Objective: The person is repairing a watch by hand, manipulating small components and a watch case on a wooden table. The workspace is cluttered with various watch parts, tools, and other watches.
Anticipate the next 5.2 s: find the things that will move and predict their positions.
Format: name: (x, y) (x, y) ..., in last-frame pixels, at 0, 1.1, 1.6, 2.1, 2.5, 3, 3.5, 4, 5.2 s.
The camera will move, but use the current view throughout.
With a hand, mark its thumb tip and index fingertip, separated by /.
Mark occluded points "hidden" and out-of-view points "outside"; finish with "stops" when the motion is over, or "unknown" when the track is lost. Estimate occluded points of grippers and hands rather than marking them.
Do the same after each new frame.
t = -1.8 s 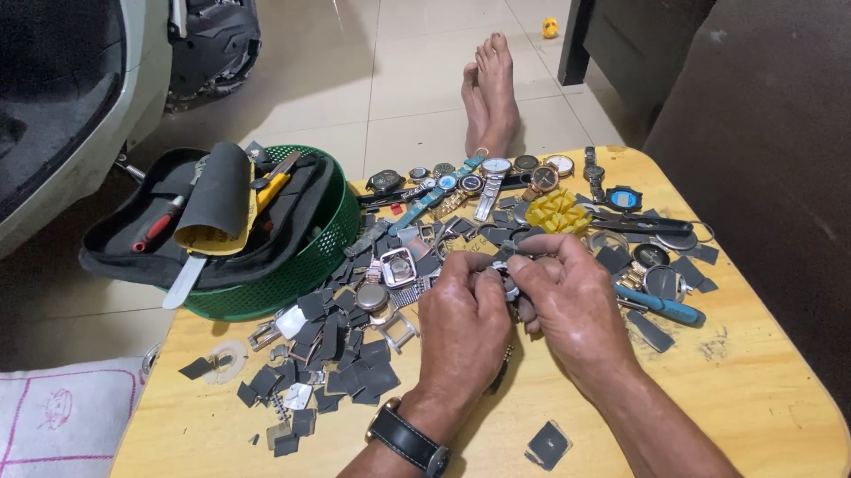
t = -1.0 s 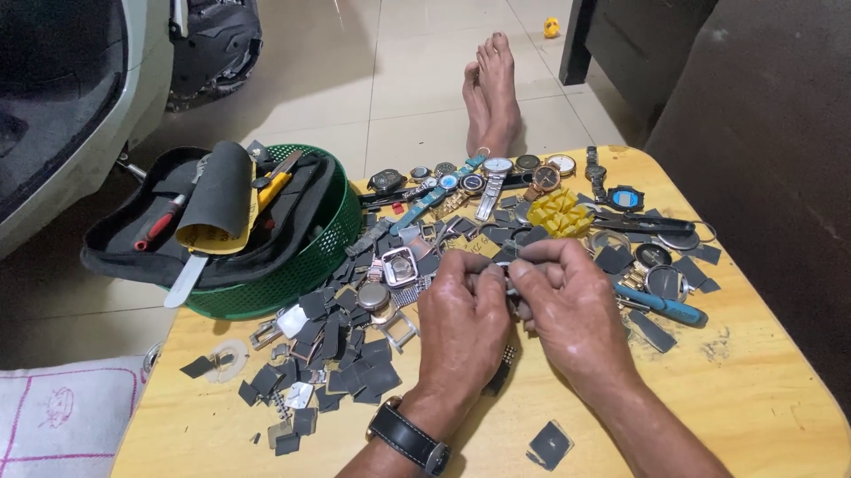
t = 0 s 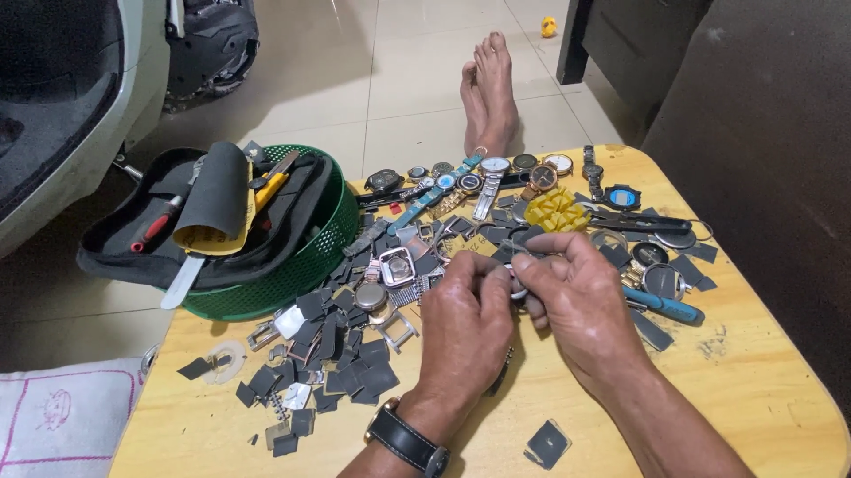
left hand: (502, 275)/(506, 284) (508, 277)/(511, 273) (499, 275)/(501, 280) (516, 280)/(521, 284) (514, 280)/(519, 286) (507, 276)/(508, 263) (508, 276)/(507, 266) (503, 276)/(494, 261) (499, 273)/(507, 275)
right hand: (524, 265)/(529, 242) (523, 255)/(527, 242) (520, 271)/(524, 243) (523, 255)/(522, 247) (523, 256)/(525, 239) (524, 263)/(515, 255) (526, 260)/(524, 246) (521, 256)/(523, 242) (529, 266)/(528, 240)

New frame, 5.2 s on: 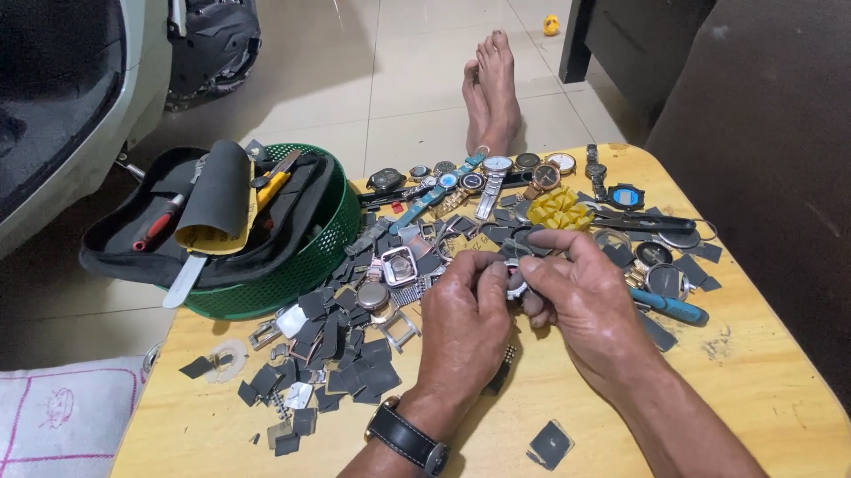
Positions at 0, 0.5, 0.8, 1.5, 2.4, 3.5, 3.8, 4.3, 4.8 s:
left hand: (499, 272)/(506, 274) (506, 276)/(511, 272) (497, 271)/(502, 274) (481, 268)/(491, 266) (502, 275)/(507, 278) (503, 276)/(506, 277) (497, 269)/(498, 272) (500, 272)/(498, 274) (494, 267)/(494, 266)
right hand: (528, 265)/(528, 238) (524, 253)/(529, 238) (517, 266)/(519, 247) (511, 270)/(521, 253) (513, 254)/(522, 246) (518, 259)/(523, 242) (517, 266)/(523, 245) stops

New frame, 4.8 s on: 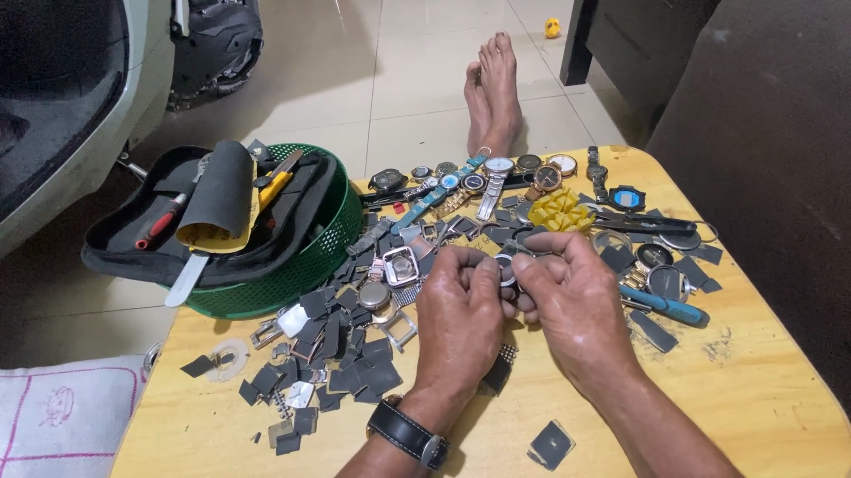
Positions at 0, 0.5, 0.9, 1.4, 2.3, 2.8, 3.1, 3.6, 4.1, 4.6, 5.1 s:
silver metal-band wristwatch: (505, 272) (509, 273) (501, 274) (501, 274) (517, 285) (517, 283) (521, 284) stops
left hand: (494, 267)/(494, 265) (486, 266)/(498, 265) (486, 264)/(494, 269) (488, 268)/(496, 270) (503, 273)/(510, 285) (497, 274)/(503, 260) (498, 274)/(492, 252) (502, 276)/(491, 247) (504, 275)/(493, 245) (503, 277)/(503, 255) (505, 277)/(494, 250)

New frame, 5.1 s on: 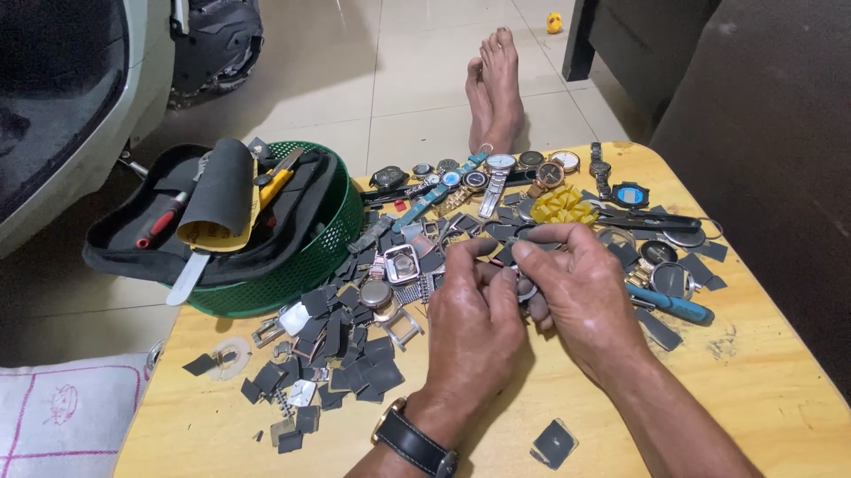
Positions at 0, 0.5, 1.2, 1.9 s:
left hand: (506, 274)/(495, 247) (499, 269)/(495, 253) (489, 269)/(488, 247) (494, 269)/(501, 265)
right hand: (522, 252)/(529, 233) (524, 269)/(528, 240) (510, 278)/(524, 244) (512, 276)/(530, 242)

